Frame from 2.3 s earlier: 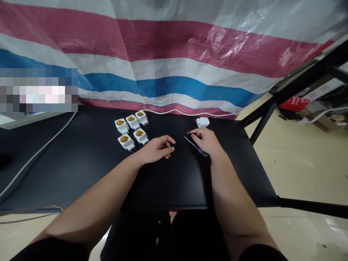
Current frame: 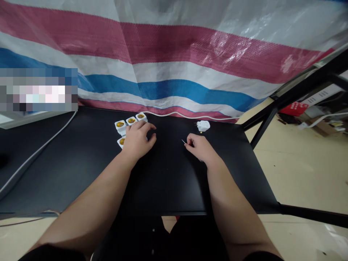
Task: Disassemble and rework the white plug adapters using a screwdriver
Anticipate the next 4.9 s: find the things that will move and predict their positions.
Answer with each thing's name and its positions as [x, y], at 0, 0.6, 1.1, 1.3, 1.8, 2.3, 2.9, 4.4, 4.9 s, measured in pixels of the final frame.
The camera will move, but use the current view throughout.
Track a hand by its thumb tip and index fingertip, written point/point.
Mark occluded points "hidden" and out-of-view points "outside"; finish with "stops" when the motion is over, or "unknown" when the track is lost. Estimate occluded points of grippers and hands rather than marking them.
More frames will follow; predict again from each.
white plug adapter with brass socket: [151, 141] [158, 143] [163, 146] [163, 146] [163, 144] [162, 141] [163, 143] [166, 143] [166, 141]
small screwdriver with purple handle: [186, 144] [180, 153] [181, 152] [181, 153] [180, 151] [180, 151] [179, 148] [180, 152] [184, 138]
left hand: [153, 133]/[155, 129] [160, 146]/[170, 141] [164, 150]/[170, 139] [165, 149]/[169, 140] [168, 148]/[170, 141] [169, 145]/[166, 138] [173, 151]/[169, 138] [172, 147]/[163, 140] [171, 145]/[167, 138]
right hand: [187, 145]/[191, 146] [176, 141]/[178, 141] [177, 139]/[179, 140] [177, 139]/[179, 140] [178, 140]/[182, 140] [178, 138]/[181, 140] [170, 145]/[171, 140] [177, 152]/[180, 149] [186, 143]/[186, 139]

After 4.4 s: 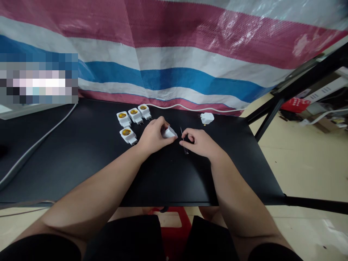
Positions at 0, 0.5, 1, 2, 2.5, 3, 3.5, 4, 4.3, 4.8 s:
white plug adapter with brass socket: [169, 133] [170, 132] [177, 140] [179, 143] stops
small screwdriver with purple handle: [184, 143] [188, 129] [203, 119] [194, 128] [194, 128] [196, 130] [192, 130] [194, 129] [196, 131] [198, 129]
left hand: [175, 138]/[166, 130] [175, 136]/[170, 129] [182, 148]/[181, 133] [184, 152]/[185, 140] [184, 153]/[186, 142] stops
right hand: [181, 143]/[183, 141] [190, 134]/[190, 131] [208, 118]/[224, 115] [194, 126]/[202, 115] [194, 127]/[202, 115] [192, 127]/[204, 122] [193, 126]/[193, 117] [202, 118]/[195, 124] [208, 119]/[195, 127] [213, 115]/[202, 125]

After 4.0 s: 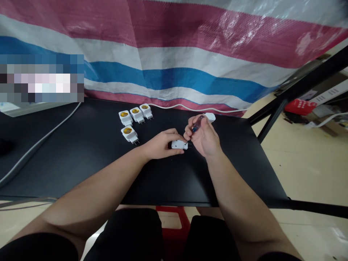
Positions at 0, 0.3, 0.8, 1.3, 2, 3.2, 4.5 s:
right hand: [202, 117]/[196, 123] [208, 118]/[195, 126] [213, 114]/[202, 124] [210, 116]/[203, 124] [202, 119]/[196, 126] [201, 118]/[193, 121] [209, 115]/[200, 123]

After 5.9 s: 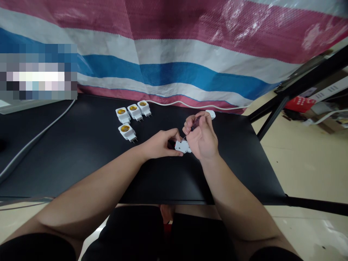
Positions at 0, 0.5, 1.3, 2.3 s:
left hand: [183, 157]/[179, 144] [183, 158]/[184, 146] [183, 159]/[185, 148] [185, 154]/[187, 148]
right hand: [202, 115]/[197, 118] [184, 128]/[190, 125] [193, 124]/[193, 124] [203, 117]/[195, 127]

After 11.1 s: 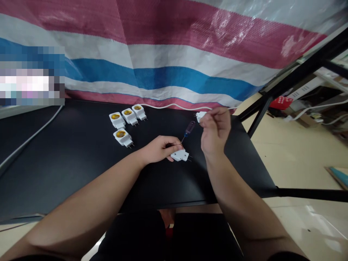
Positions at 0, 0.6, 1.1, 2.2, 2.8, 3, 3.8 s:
small screwdriver with purple handle: [186, 133] [185, 132] [184, 135] [192, 133] [186, 140] stops
left hand: [185, 149]/[184, 152] [184, 149]/[182, 151] [183, 162]/[181, 150] [184, 160]/[182, 147] stops
right hand: [208, 113]/[207, 111] [179, 130]/[179, 122] [189, 128]/[179, 126] [208, 115]/[194, 123] [182, 134]/[191, 135] [180, 136]/[191, 137] [189, 127]/[180, 136]

